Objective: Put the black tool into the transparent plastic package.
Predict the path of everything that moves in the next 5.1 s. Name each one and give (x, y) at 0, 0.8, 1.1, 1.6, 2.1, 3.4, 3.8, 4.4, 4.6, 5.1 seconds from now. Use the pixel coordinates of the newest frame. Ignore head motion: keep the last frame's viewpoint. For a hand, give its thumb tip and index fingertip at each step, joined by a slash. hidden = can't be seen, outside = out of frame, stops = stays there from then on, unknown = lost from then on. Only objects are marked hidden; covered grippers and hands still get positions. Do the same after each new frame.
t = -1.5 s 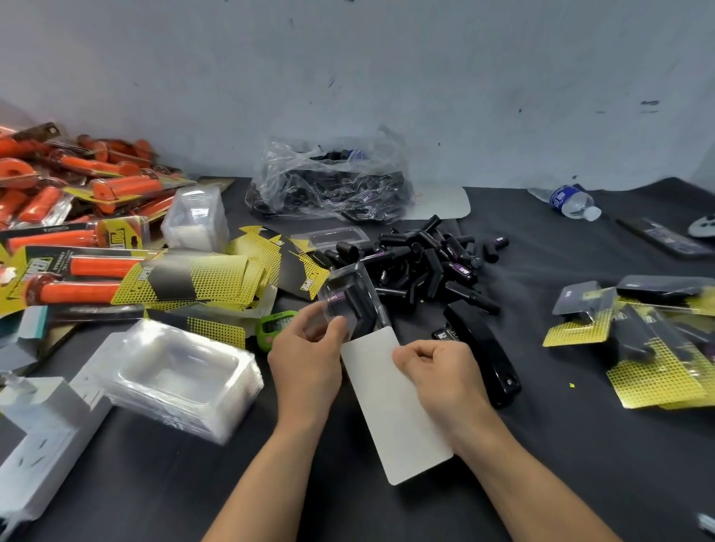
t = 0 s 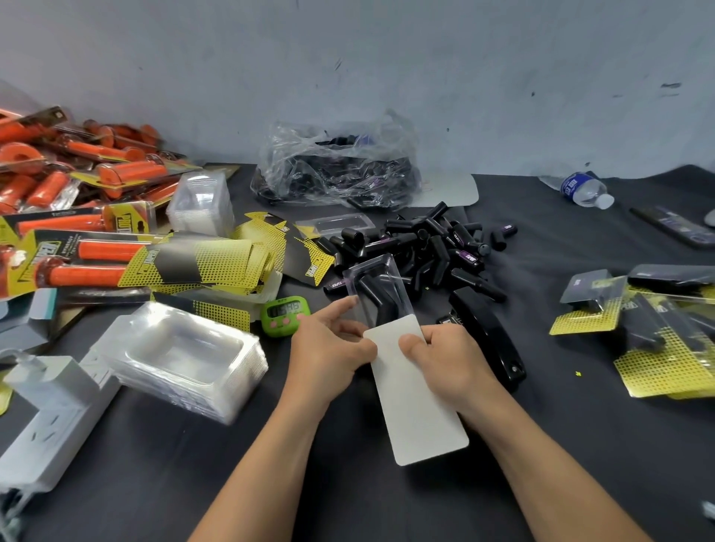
white-backed yellow and black card: (413, 390) (403, 375) (402, 365) (408, 360) (403, 356) (366, 313) (328, 327) (343, 323) (356, 322) (379, 357)
clear blister shell with black tool: (382, 302) (383, 297) (377, 289) (384, 284) (380, 280) (371, 315) (331, 322) (344, 320) (353, 318) (351, 325)
left hand: (368, 346)/(358, 300) (364, 340)/(358, 292) (357, 333)/(359, 288) (366, 337)/(367, 299) (379, 352)/(362, 288) (366, 296)/(377, 302) (351, 324)/(364, 290) (350, 322)/(374, 275) (347, 300)/(368, 278) (329, 300)/(352, 285)
right hand: (403, 335)/(406, 361) (388, 338)/(409, 365) (396, 364)/(391, 355) (402, 357)/(393, 351) (398, 350)/(397, 364) (380, 361)/(398, 365) (363, 381)/(373, 361) (370, 369)/(370, 375) (388, 356)/(393, 368) (411, 407)/(433, 408)

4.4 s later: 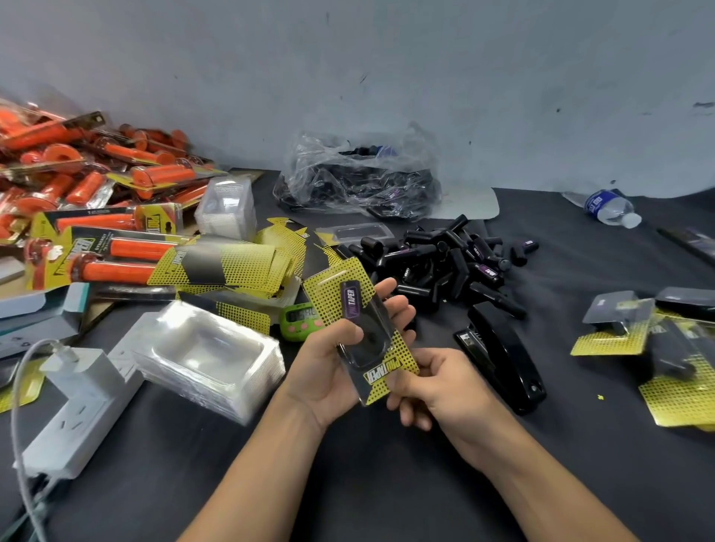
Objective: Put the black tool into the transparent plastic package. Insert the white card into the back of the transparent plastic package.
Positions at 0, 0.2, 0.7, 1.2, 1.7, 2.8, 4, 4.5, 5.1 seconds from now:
white-backed yellow and black card: (361, 331) (374, 331) (397, 367) (498, 311) (412, 402) (460, 333) (406, 357) (415, 347) (426, 331)
clear blister shell with black tool: (362, 329) (372, 327) (368, 333) (364, 334) (358, 332) (357, 330) (360, 321) (372, 313) (379, 319)
left hand: (369, 331)/(394, 285) (367, 309)/(387, 288) (347, 307)/(370, 294) (351, 307)/(374, 294) (342, 304)/(370, 290) (336, 313)/(343, 290) (353, 357)/(377, 310) (361, 329)/(343, 286) (380, 340)/(355, 304)
right hand: (385, 379)/(386, 385) (404, 367)/(409, 380) (428, 420)/(450, 423) (521, 323)/(542, 333) (462, 413)/(373, 398) (492, 322)/(476, 300) (397, 385)/(407, 375) (396, 372)/(418, 332) (413, 352)/(423, 319)

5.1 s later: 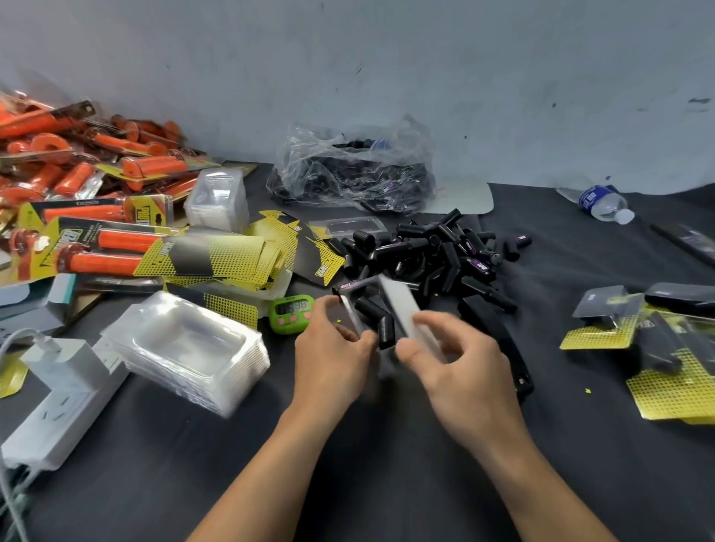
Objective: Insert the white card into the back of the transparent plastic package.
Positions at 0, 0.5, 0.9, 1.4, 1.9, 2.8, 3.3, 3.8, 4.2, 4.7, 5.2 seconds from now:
white-backed yellow and black card: (413, 324) (404, 354) (404, 355) (403, 353) (404, 355) (413, 388) (407, 374) (403, 344) (388, 327) (394, 315) (356, 349)
clear blister shell with black tool: (369, 313) (372, 309) (370, 308) (373, 316) (371, 310) (383, 302) (393, 292) (403, 271) (403, 287) (404, 308) (360, 342)
left hand: (369, 333)/(345, 297) (358, 330)/(344, 308) (357, 332)/(346, 305) (352, 327)/(343, 306) (351, 328)/(343, 300) (367, 329)/(353, 291) (384, 347)/(370, 287) (392, 334)/(384, 324) (373, 308)/(367, 338) (386, 311)/(362, 282) (371, 322)/(384, 298)
right hand: (400, 344)/(411, 312) (384, 378)/(401, 360) (386, 376)/(413, 345) (381, 365)/(394, 349) (386, 367)/(410, 340) (413, 372)/(412, 353) (406, 350)/(419, 368) (409, 328)/(421, 369) (398, 369)/(393, 373) (409, 359)/(428, 365) (376, 353)/(404, 367)

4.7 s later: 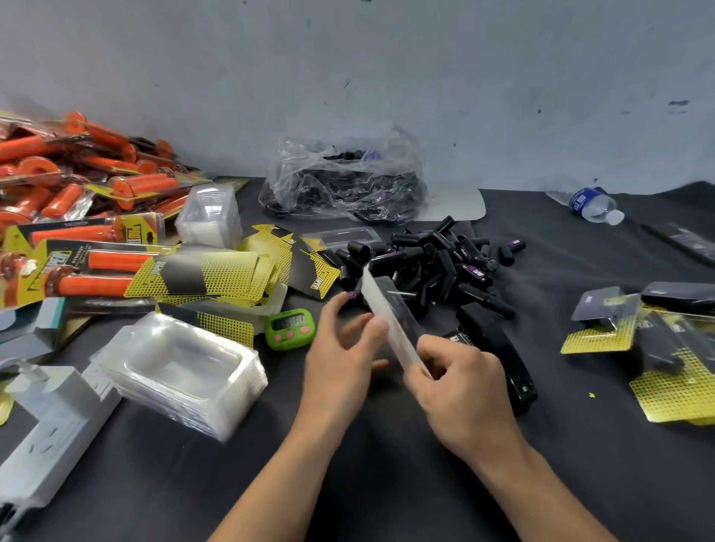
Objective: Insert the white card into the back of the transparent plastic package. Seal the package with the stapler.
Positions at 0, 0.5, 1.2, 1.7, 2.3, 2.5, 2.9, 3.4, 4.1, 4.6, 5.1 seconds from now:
white-backed yellow and black card: (393, 326) (355, 363) (374, 368) (371, 350) (363, 356) (357, 354) (366, 309) (383, 292) (381, 287) (392, 291) (389, 289)
clear blister shell with black tool: (402, 318) (360, 355) (369, 363) (371, 344) (363, 351) (357, 348) (364, 304) (381, 288) (381, 286) (392, 290) (389, 288)
black stapler: (499, 354) (499, 354) (499, 354) (499, 354) (473, 331) (446, 350) (456, 346) (425, 386) (416, 385) stops
left hand: (384, 323)/(359, 294) (370, 335)/(381, 309) (339, 309)/(344, 301) (345, 302)/(388, 301) (354, 310)/(380, 306) (351, 310)/(376, 304) (352, 277)/(379, 265) (363, 266)/(389, 247) (367, 267)/(391, 244) (378, 271)/(405, 255) (373, 268)/(399, 251)
right hand: (410, 371)/(430, 376) (376, 367)/(405, 379) (408, 396)/(411, 391) (392, 385)/(396, 384) (462, 333)/(488, 334) (425, 342)/(457, 345) (434, 350)/(445, 329) (403, 369)/(395, 344) (395, 373)/(404, 333) (396, 371)/(404, 335) (397, 367)/(404, 333)

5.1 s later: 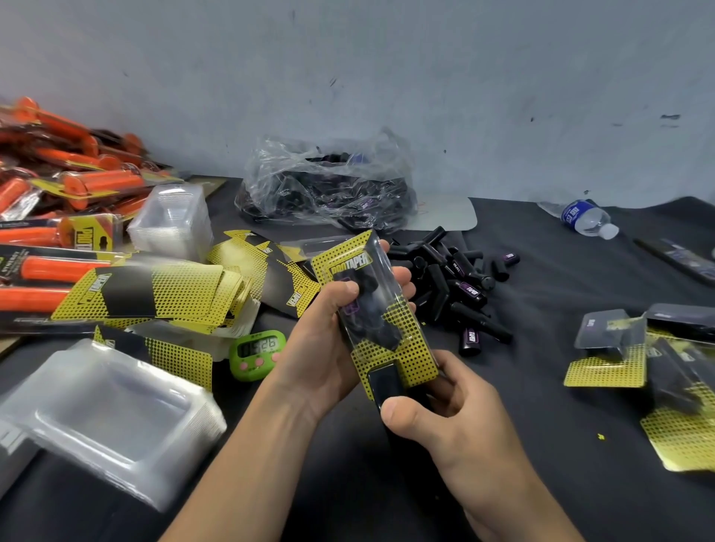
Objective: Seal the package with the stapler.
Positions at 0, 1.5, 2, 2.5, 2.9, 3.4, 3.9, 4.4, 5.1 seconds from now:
white-backed yellow and black card: (374, 313) (375, 332) (380, 337) (404, 332) (405, 353) (436, 323) (443, 328) (447, 318) outside
clear blister shell with black tool: (374, 312) (374, 326) (380, 333) (398, 327) (398, 348) (425, 321) (436, 323) (440, 316) outside
black stapler: (410, 444) (459, 381) (463, 407) stops
left hand: (356, 290)/(386, 267) (361, 291)/(392, 281) (373, 297)/(413, 282) (361, 287)/(380, 293) (354, 290)/(365, 302) (361, 301)/(372, 303) (373, 330)/(377, 299) (384, 342)/(385, 291) outside
right hand: (382, 414)/(391, 367) (443, 351)/(457, 317) (391, 382)/(377, 371) (434, 359)/(443, 364) (446, 363)/(452, 355) (476, 341)/(475, 335) (486, 350)/(488, 330) (504, 331)/(497, 335) outside

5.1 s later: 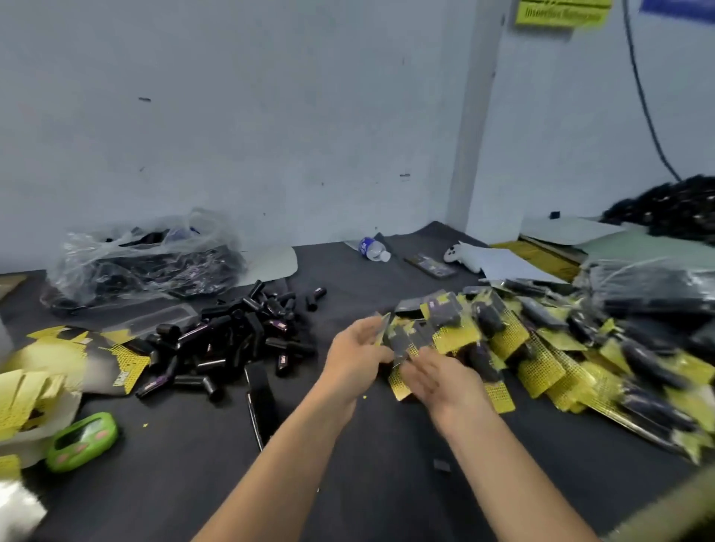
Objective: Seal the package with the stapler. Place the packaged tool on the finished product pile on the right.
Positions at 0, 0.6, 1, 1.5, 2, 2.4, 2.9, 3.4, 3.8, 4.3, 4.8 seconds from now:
white-backed yellow and black card: (402, 349) (410, 322) (437, 309) hidden hidden hidden hidden hidden hidden hidden hidden
clear blister shell with black tool: (404, 339) (407, 316) (433, 305) hidden hidden hidden hidden hidden hidden hidden hidden
white-backed yellow and black card: hidden hidden hidden hidden hidden outside outside (106, 484) (51, 515) (51, 515) (155, 461)
empty clear blister shell: hidden hidden hidden hidden hidden outside outside outside outside (171, 388) (123, 404)
small yellow packaged tool: (449, 320) (453, 296) (477, 286) hidden hidden hidden hidden hidden hidden hidden hidden
large yellow packaged tool: (485, 373) (511, 371) (550, 361) (533, 357) hidden hidden hidden hidden hidden hidden hidden
left hand: (391, 359)/(390, 323) (408, 373)/(406, 322) (444, 357)/(433, 311) (329, 349)/(342, 339) outside outside outside outside outside (158, 433)/(152, 376) (123, 420)/(113, 389)
right hand: (415, 352)/(412, 353) (426, 361)/(425, 320) (455, 350)/(451, 308) (332, 370)/(323, 348) (57, 406)/(27, 391) outside outside (162, 484)/(160, 471) outside/(43, 417) (195, 410)/(175, 413) (148, 502)/(165, 443)

